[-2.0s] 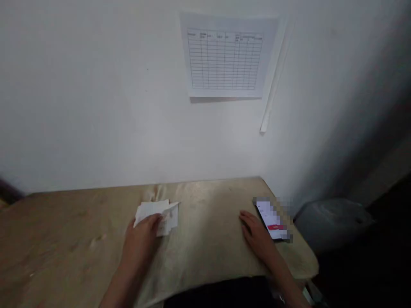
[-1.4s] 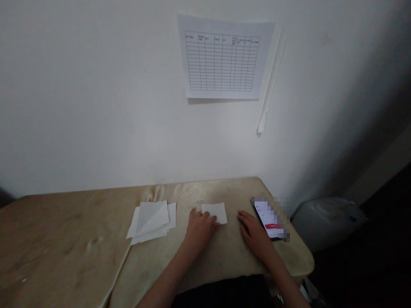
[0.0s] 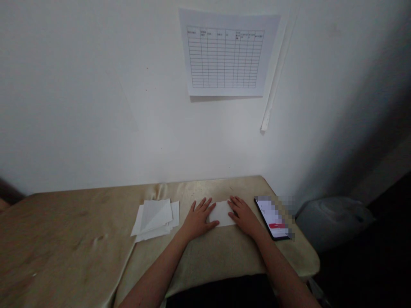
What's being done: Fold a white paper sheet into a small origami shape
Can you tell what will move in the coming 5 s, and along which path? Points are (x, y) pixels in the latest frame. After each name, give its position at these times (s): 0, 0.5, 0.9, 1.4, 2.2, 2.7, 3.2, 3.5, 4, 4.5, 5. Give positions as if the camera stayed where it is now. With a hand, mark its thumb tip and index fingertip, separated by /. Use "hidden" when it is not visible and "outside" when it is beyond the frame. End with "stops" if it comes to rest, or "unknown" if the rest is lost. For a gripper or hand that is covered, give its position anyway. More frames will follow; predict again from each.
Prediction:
left hand: (217, 224)/(216, 204) (216, 234)/(218, 216) (214, 223)/(216, 222) (214, 225)/(216, 224) (214, 215)/(215, 213) (215, 217)/(218, 215) (215, 219)/(218, 215) (214, 219)/(218, 214) (214, 217)/(218, 210) (212, 218)/(217, 205) (211, 212)/(210, 216)
right hand: (230, 213)/(227, 202) (233, 220)/(228, 212) (232, 229)/(228, 214) (232, 227)/(228, 214) (235, 209)/(233, 209) (234, 209)/(234, 211) (232, 212)/(234, 213) (232, 213)/(232, 211) (231, 213)/(230, 211) (234, 211)/(232, 207) (233, 209)/(232, 211)

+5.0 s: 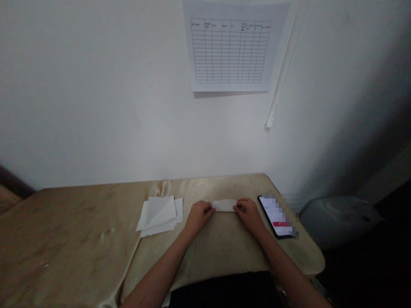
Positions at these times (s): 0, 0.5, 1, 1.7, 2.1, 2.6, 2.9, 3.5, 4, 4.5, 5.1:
left hand: (213, 209)/(213, 213) (215, 210)/(213, 214) (215, 210)/(213, 211) (216, 210)/(218, 209) (216, 210)/(217, 210) (216, 210)/(218, 210) (215, 211)/(219, 208) (216, 210)/(219, 209) (223, 209)/(219, 207) (223, 210)/(218, 207) (215, 212)/(216, 206)

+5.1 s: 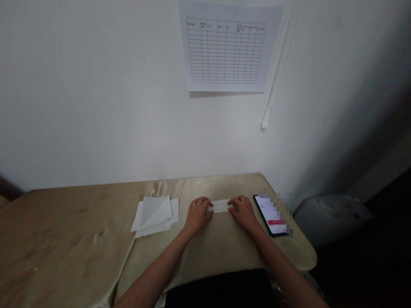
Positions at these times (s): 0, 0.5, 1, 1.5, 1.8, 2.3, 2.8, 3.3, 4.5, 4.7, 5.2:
left hand: (211, 212)/(213, 206) (207, 213)/(212, 206) (213, 213)/(212, 208) (219, 215)/(217, 208) (219, 214)/(217, 208) (218, 214)/(217, 207) (211, 215)/(217, 207) (206, 216)/(216, 208) (220, 214)/(216, 209) stops
right hand: (231, 209)/(229, 204) (235, 209)/(228, 203) (230, 211)/(227, 208) (226, 214)/(225, 207) (224, 213)/(226, 206) (225, 214)/(226, 206) (231, 214)/(226, 206) (236, 215)/(226, 207) (224, 214)/(225, 206) stops

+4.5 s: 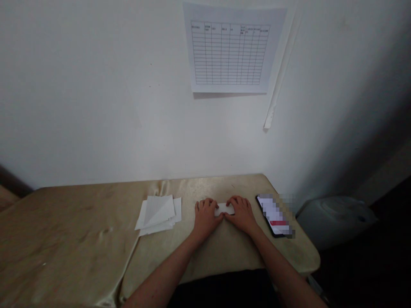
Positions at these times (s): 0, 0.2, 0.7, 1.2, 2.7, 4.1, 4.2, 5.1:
left hand: (222, 214)/(218, 209) (222, 214)/(217, 209) (221, 215)/(218, 209) (216, 216)/(217, 208) (219, 215)/(217, 209) (213, 217)/(216, 208) stops
right hand: (225, 214)/(227, 206) (226, 214)/(228, 206) (227, 213)/(228, 206) (231, 213)/(228, 206) (229, 214)/(227, 206) (234, 214)/(229, 206) stops

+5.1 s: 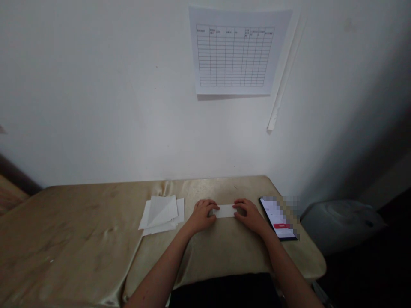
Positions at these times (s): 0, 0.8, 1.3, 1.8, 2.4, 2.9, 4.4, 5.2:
left hand: (213, 216)/(219, 210) (217, 218)/(218, 204) (216, 217)/(219, 205) (216, 213)/(218, 204) (217, 217)/(219, 212) (217, 229)/(220, 212) (214, 215)/(223, 215) (221, 229)/(222, 221)
right hand: (237, 214)/(233, 208) (237, 215)/(234, 203) (238, 213)/(235, 208) (240, 204)/(234, 209) (232, 220)/(232, 216) (233, 222)/(228, 216) (237, 221)/(228, 215) (233, 220)/(229, 217)

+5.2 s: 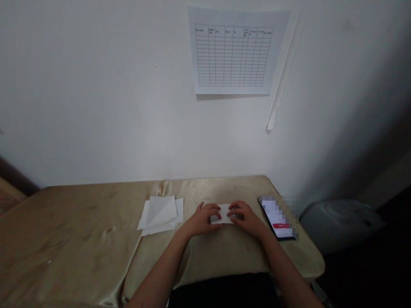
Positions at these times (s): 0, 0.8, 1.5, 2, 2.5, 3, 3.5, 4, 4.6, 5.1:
left hand: (221, 229)/(222, 221) (216, 216)/(220, 203) (219, 220)/(221, 213) (219, 220)/(221, 213) (219, 219)/(221, 213) (219, 220)/(221, 214) (220, 217)/(220, 213) (219, 217)/(219, 212) (219, 217)/(219, 213) (222, 217)/(218, 213)
right hand: (232, 220)/(228, 217) (232, 212)/(233, 212) (234, 212)/(232, 205) (231, 212)/(231, 210) (232, 213)/(231, 210) (231, 214)/(231, 210) (230, 215)/(227, 210) stops

